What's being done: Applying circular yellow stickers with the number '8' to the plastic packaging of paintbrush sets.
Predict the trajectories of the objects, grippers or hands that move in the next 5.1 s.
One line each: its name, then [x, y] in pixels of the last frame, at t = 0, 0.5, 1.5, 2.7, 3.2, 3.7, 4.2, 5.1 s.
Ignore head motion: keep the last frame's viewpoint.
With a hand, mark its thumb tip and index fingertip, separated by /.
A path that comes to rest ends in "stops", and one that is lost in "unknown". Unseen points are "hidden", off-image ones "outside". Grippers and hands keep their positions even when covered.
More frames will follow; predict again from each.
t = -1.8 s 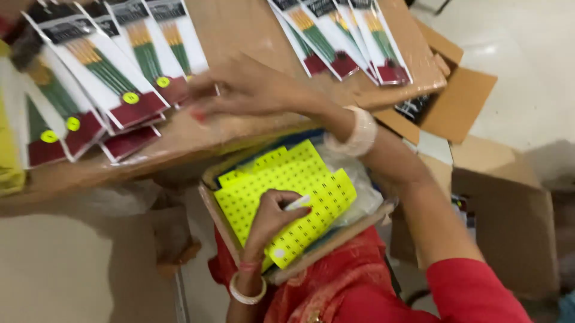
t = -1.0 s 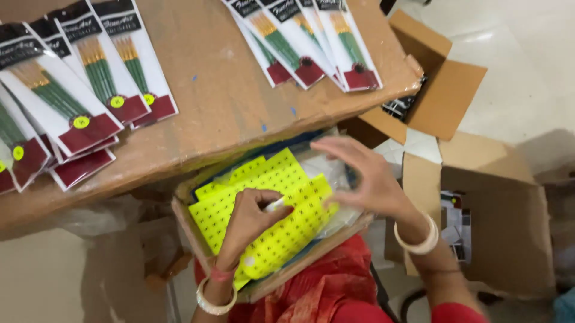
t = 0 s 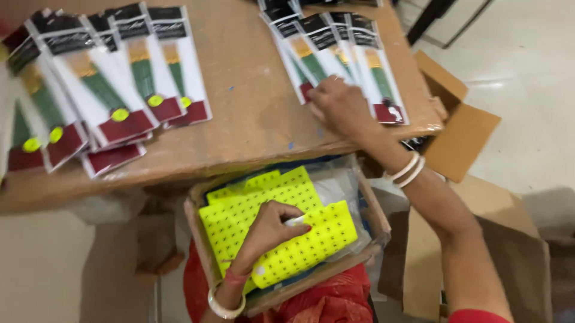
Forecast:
yellow sticker sheet: [305, 242] [299, 243] [292, 245] [303, 243] stops
pack of green paintbrushes: [328, 58] [327, 56] [256, 90] stops
round yellow 8 sticker: hidden hidden hidden [313, 116] [306, 127] [304, 131] [305, 132] [299, 130]
left hand: [306, 228]/[298, 223] [300, 228]/[293, 224] [292, 228]/[286, 220] [300, 226]/[299, 223] [299, 226]/[297, 224] stops
right hand: [314, 108]/[315, 100] [292, 89]/[305, 63] [281, 166]/[277, 143] [319, 105]/[309, 104] [311, 112]/[303, 113] [310, 116]/[303, 116] [309, 117]/[303, 115] [304, 125]/[296, 99]

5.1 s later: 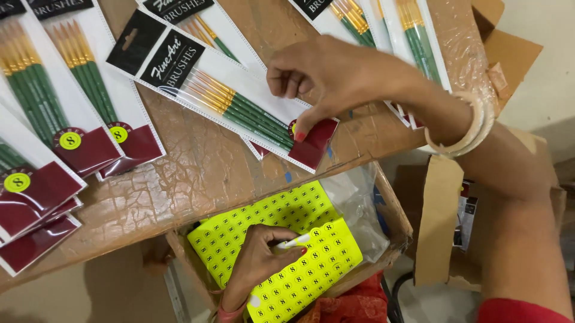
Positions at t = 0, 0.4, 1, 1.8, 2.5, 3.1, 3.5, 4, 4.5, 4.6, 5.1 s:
yellow sticker sheet: [307, 269] [307, 276] [290, 296] [287, 293] [285, 294] [285, 280] stops
pack of green paintbrushes: [223, 93] [228, 96] [52, 67] [11, 122] stops
round yellow 8 sticker: [295, 130] [244, 127] [127, 120] [68, 165] stops
left hand: [301, 251]/[297, 247] [301, 253]/[297, 249] [289, 266]/[286, 262] [286, 271]/[285, 259] [285, 263]/[285, 253] [282, 256]/[279, 249] stops
right hand: [302, 135]/[287, 94] [290, 142]/[277, 59] [155, 88]/[170, 95] [308, 261]/[301, 252] [303, 257]/[294, 256] [256, 116]/[248, 109] [257, 120]/[254, 115] [255, 122]/[254, 115] [255, 120]/[254, 113] [255, 121]/[254, 114] [249, 122]/[248, 97]

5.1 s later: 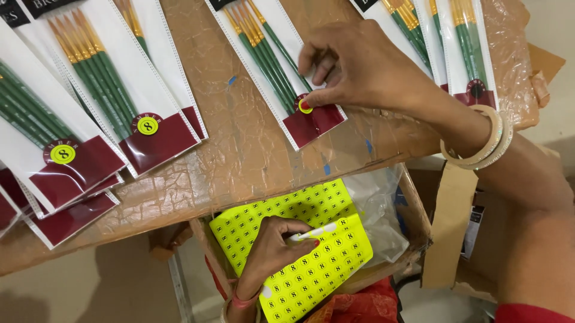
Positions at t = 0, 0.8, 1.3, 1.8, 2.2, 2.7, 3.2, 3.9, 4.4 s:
yellow sticker sheet: [316, 266] [314, 260] [317, 269] [316, 284] [315, 298] [320, 293] [324, 283] [325, 262] [328, 261]
pack of green paintbrushes: [270, 59] [196, 52] [199, 62] stops
pack of green paintbrushes: [467, 40] [467, 40] [470, 23] [504, 50] [332, 82] stops
round yellow 8 sticker: [305, 106] [203, 126] [204, 132] stops
round yellow 8 sticker: hidden hidden hidden hidden hidden hidden [383, 212] [382, 150] [381, 152]
left hand: [314, 244]/[310, 239] [310, 233]/[307, 233] [317, 242]/[311, 241] [322, 253]/[322, 247] [327, 258]/[325, 251] [330, 254]/[328, 249] [331, 244]/[330, 242] [327, 233]/[323, 232] [329, 232]/[325, 231]
right hand: [305, 101]/[308, 76] [209, 129]/[189, 52] [449, 66]/[488, 18] [496, 88]/[548, 6] [374, 228]/[365, 206] [373, 241]/[363, 234] [402, 222]/[394, 214] [400, 144]/[392, 140] [400, 144]/[389, 141]

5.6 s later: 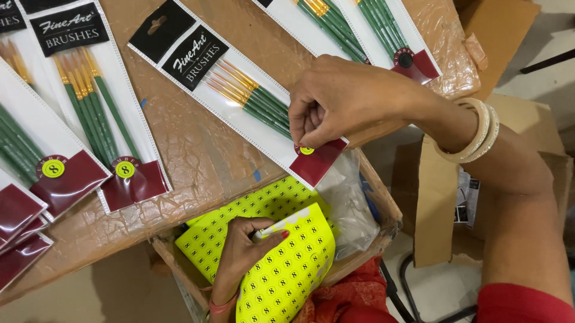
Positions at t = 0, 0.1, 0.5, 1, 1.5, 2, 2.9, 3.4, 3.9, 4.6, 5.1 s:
yellow sticker sheet: [287, 263] [287, 263] [284, 265] [285, 281] [280, 301] [286, 287] [275, 252] [278, 244] [284, 265] [307, 275] [320, 279]
pack of green paintbrushes: [237, 94] [237, 94] [237, 94] [228, 102] [53, 118] [53, 157] stops
round yellow 8 sticker: [306, 149] [305, 149] [301, 140] [290, 141] [130, 179] [112, 195] stops
left hand: [284, 235]/[283, 234] [285, 234]/[283, 234] [283, 235]/[283, 236] [279, 248]/[279, 246] [274, 255]/[275, 251] [259, 255]/[258, 248] [225, 265]/[181, 228] [235, 272]/[217, 250] [232, 281]/[225, 274] [269, 271]/[262, 258] [273, 261]/[269, 249]
right hand: [307, 143]/[301, 139] [305, 145]/[301, 139] [299, 135]/[288, 105] [278, 139]/[278, 76] [155, 156]/[146, 81] [301, 250]/[289, 206] [334, 215]/[361, 199] [344, 231]/[342, 208] [349, 234]/[354, 228] [364, 223]/[366, 219] [365, 216]/[361, 211]

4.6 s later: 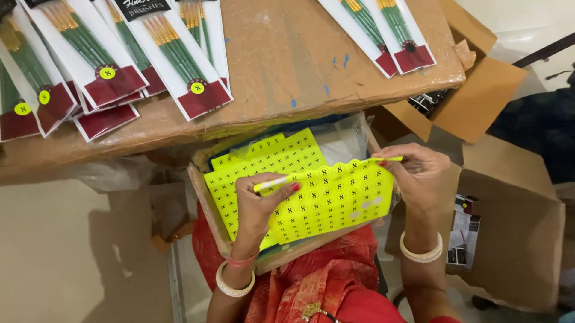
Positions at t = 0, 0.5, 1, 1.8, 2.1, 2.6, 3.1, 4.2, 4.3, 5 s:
yellow sticker sheet: [328, 197] [337, 209] [353, 220] [314, 194] [306, 194] [301, 199] [297, 202] [309, 196] [310, 196] [314, 200]
pack of green paintbrushes: [395, 20] [395, 20] [397, 9] [290, 46] [278, 53] stops
pack of green paintbrushes: [361, 22] [361, 22] [361, 22] [313, 10] [306, 24] stops
left hand: [296, 188]/[291, 179] [299, 184]/[297, 175] [301, 183]/[299, 178] [304, 181]/[302, 176] [300, 179]/[299, 176] [302, 180]/[303, 174] [300, 180]/[301, 174] [304, 181]/[306, 180] [305, 182]/[306, 182] [307, 186]/[307, 185]
right hand: [382, 156]/[384, 153] [381, 160]/[379, 154] [402, 42]/[428, 3] [307, 93]/[313, 26] [323, 95]/[326, 77] [307, 169]/[301, 160] [304, 171]/[300, 166] [304, 88]/[305, 90] stops

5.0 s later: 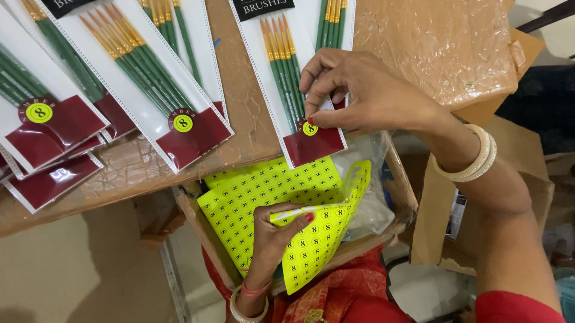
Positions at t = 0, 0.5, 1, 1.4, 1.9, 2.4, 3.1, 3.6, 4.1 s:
yellow sticker sheet: [319, 233] [318, 233] [317, 233] [314, 236] [305, 234] [299, 242] [308, 232] [312, 228] [314, 229]
pack of green paintbrushes: [286, 67] [286, 67] [286, 67] [286, 67] outside [118, 17] stops
round yellow 8 sticker: [310, 128] [311, 129] [309, 127] [292, 93] [259, 24] [175, 51] stops
left hand: [311, 217]/[311, 214] [310, 217]/[310, 215] [309, 217]/[309, 215] [304, 217]/[305, 212] [293, 217]/[295, 213] [297, 218]/[298, 212] [294, 213]/[293, 206] stops
right hand: [316, 121]/[316, 117] [316, 123]/[316, 115] [313, 122]/[316, 116] [308, 169]/[294, 131] [269, 83]/[246, 64] [319, 217]/[315, 204] [331, 193]/[332, 195] [330, 87]/[327, 81] [330, 89]/[327, 82]

